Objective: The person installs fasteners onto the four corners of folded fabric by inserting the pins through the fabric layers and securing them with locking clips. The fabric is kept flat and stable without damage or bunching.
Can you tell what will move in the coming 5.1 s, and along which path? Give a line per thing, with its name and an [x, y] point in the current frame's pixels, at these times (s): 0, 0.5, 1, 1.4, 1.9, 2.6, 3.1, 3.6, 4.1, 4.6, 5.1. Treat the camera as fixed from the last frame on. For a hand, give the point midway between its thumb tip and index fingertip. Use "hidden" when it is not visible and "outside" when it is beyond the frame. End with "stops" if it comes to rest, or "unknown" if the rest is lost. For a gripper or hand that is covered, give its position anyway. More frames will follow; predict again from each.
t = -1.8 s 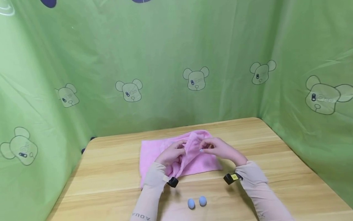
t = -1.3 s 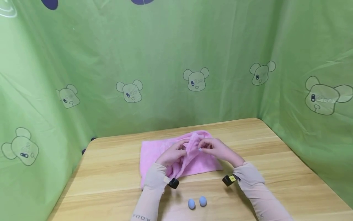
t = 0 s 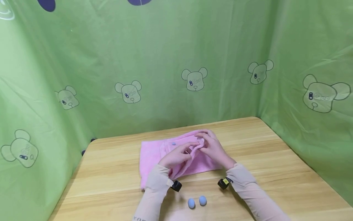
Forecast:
round blue locking clip: [191, 203] [191, 203] [191, 203] [191, 203] [191, 203] [193, 191] [184, 154] [185, 141] [190, 142] [193, 143] [193, 144]
left hand: [203, 150] [203, 150] [201, 152] [201, 175] [201, 205] [205, 190] [196, 153] [194, 138] [199, 140] [201, 141] [201, 142]
right hand: [204, 141] [204, 144] [204, 146] [205, 146] [205, 146] [205, 146] [205, 146] stops

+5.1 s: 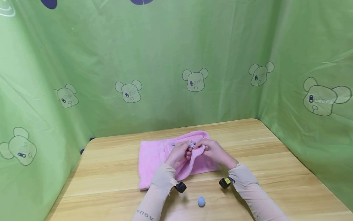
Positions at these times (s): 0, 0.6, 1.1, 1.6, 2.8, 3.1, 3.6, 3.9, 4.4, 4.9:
left hand: [201, 142] [202, 143] [204, 147] [204, 149] [176, 147] [175, 141] [208, 158] [215, 166] [215, 170] [214, 166]
right hand: [204, 150] [205, 148] [205, 148] [205, 149] [229, 126] [238, 130] [241, 163] [240, 169] [239, 173] [238, 172]

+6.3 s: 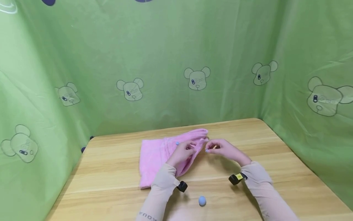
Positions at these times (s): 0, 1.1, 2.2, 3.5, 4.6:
round blue locking clip: [202, 201] [202, 201] [202, 201] [205, 197] [194, 141]
left hand: [206, 148] [208, 149] [211, 162] [215, 199] [206, 139]

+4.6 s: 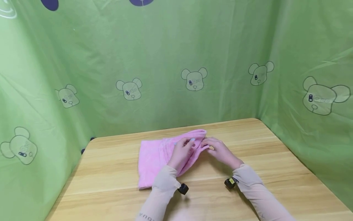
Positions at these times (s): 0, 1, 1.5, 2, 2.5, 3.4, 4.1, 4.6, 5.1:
round blue locking clip: [192, 141] [197, 142] [197, 143] [197, 143] [198, 144] [198, 146] [204, 151] [208, 161] [207, 160]
left hand: [203, 139] [205, 140] [206, 140] [207, 141] [208, 143] [203, 141] [164, 136] [149, 138] [143, 143]
right hand: [211, 147] [209, 149] [209, 149] [209, 150] [209, 150] [209, 149] [214, 154] [221, 165] [220, 158]

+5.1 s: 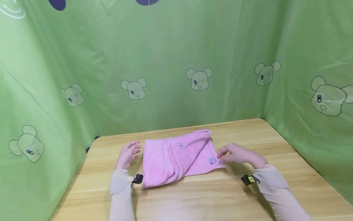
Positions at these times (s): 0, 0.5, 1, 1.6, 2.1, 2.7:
left hand: [148, 142] [150, 149] [156, 151] stops
right hand: [226, 158] [192, 133] [181, 138] [183, 142] [201, 142] [224, 166]

